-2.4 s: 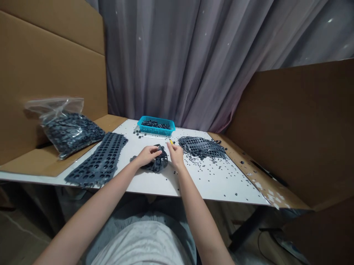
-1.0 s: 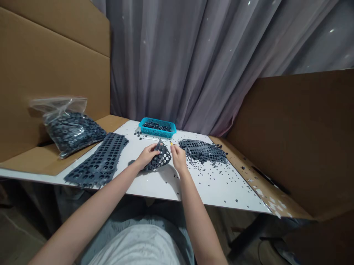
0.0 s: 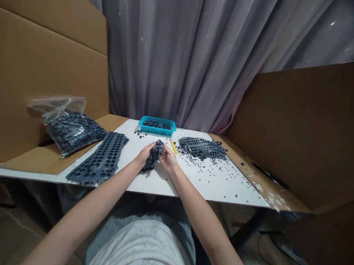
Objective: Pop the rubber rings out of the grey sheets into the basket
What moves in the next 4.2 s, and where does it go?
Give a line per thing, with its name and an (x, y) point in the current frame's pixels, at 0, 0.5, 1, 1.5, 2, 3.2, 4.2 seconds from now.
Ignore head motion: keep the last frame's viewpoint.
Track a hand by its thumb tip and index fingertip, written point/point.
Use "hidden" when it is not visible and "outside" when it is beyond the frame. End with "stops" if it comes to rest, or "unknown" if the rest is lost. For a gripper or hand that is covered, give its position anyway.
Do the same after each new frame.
grey perforated rubber sheet: (154, 156) (153, 160) (157, 164) (154, 161) (155, 158) (152, 156) (151, 159)
left hand: (157, 142)/(161, 146) (156, 141)/(154, 148) (162, 148)/(162, 155) (158, 146)/(158, 147) (151, 139)/(151, 142) (157, 152)/(157, 153) (154, 143)/(152, 151)
right hand: (163, 143)/(164, 150) (174, 139)/(172, 148) (160, 149)/(163, 156) (164, 144)/(169, 152) (181, 142)/(179, 144) (164, 147)/(168, 152) (161, 145)/(164, 153)

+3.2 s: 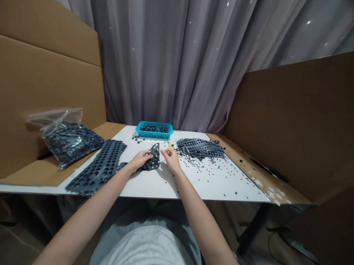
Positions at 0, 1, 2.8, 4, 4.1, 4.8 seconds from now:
grey perforated rubber sheet: (150, 160) (149, 163) (151, 161) (148, 164) (147, 162) (148, 168)
left hand: (155, 156)/(155, 157) (151, 147)/(150, 155) (151, 148)/(152, 152) stops
right hand: (161, 150)/(166, 155) (158, 148)/(161, 156) (164, 146)/(165, 153) (158, 148)/(163, 155) (163, 146)/(166, 154) (150, 157)/(150, 161)

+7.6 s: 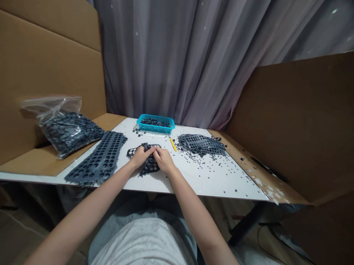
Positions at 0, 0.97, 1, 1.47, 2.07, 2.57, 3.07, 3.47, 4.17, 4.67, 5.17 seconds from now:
grey perforated rubber sheet: (149, 162) (150, 161) (151, 161) (148, 152) (146, 141) (153, 153) (151, 156) (151, 158) (152, 152) (150, 154) (154, 154)
left hand: (156, 149)/(154, 152) (153, 143)/(154, 150) (152, 142)/(154, 150) (149, 144)/(148, 145) (150, 149)/(149, 142) (157, 149)/(158, 146) (152, 149)/(152, 154) (156, 148)/(156, 149) (151, 141)/(152, 141) (154, 144)/(154, 144) (154, 145)/(157, 149)
right hand: (154, 151)/(153, 155) (166, 141)/(167, 149) (167, 141)/(167, 149) (171, 145)/(167, 145) (169, 147)/(171, 148) (165, 143)/(166, 150) (153, 153)/(158, 154) (154, 152)/(157, 157) (161, 144)/(161, 149) (153, 150)/(155, 155) (159, 143)/(162, 150)

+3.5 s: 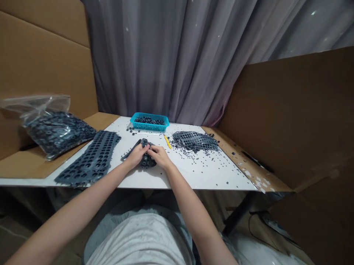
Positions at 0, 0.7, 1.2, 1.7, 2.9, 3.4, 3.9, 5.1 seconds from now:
left hand: (151, 146)/(150, 146) (145, 138)/(146, 138) (148, 142)/(148, 142) (148, 143)/(151, 146) (151, 148)/(150, 146) (149, 143)/(153, 146) (148, 143)/(149, 147) (145, 140)/(146, 144)
right hand: (148, 150)/(152, 155) (155, 142)/(155, 147) (147, 148)/(149, 153) (153, 141)/(156, 147) (149, 150)/(152, 153) (152, 143)/(156, 149) (163, 139)/(165, 146) (152, 140)/(156, 147)

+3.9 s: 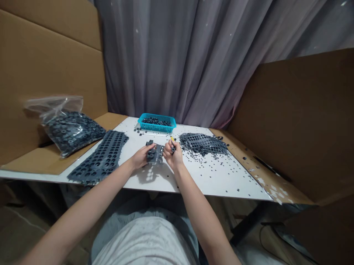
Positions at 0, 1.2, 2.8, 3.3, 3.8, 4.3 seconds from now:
grey perforated rubber sheet: (153, 154) (151, 154) (139, 150) (140, 147) (139, 148) (143, 148)
left hand: (156, 144)/(156, 148) (153, 141)/(154, 146) (143, 148)/(139, 148) (152, 141)/(150, 145) (150, 140)/(147, 146) (149, 138)/(147, 148)
right hand: (171, 141)/(172, 148) (159, 142)/(164, 149) (162, 112)/(163, 111) (148, 152)/(152, 153) (144, 153)/(147, 154) (150, 145)/(155, 150)

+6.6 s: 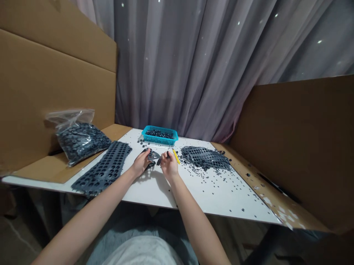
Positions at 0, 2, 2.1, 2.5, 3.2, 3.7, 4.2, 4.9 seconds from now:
left hand: (151, 149)/(153, 153) (154, 153)/(152, 160) (155, 155)/(152, 162) (158, 159)/(153, 165) (158, 162)/(153, 167) (157, 154)/(151, 163) (154, 150)/(154, 158) (157, 155)/(150, 165)

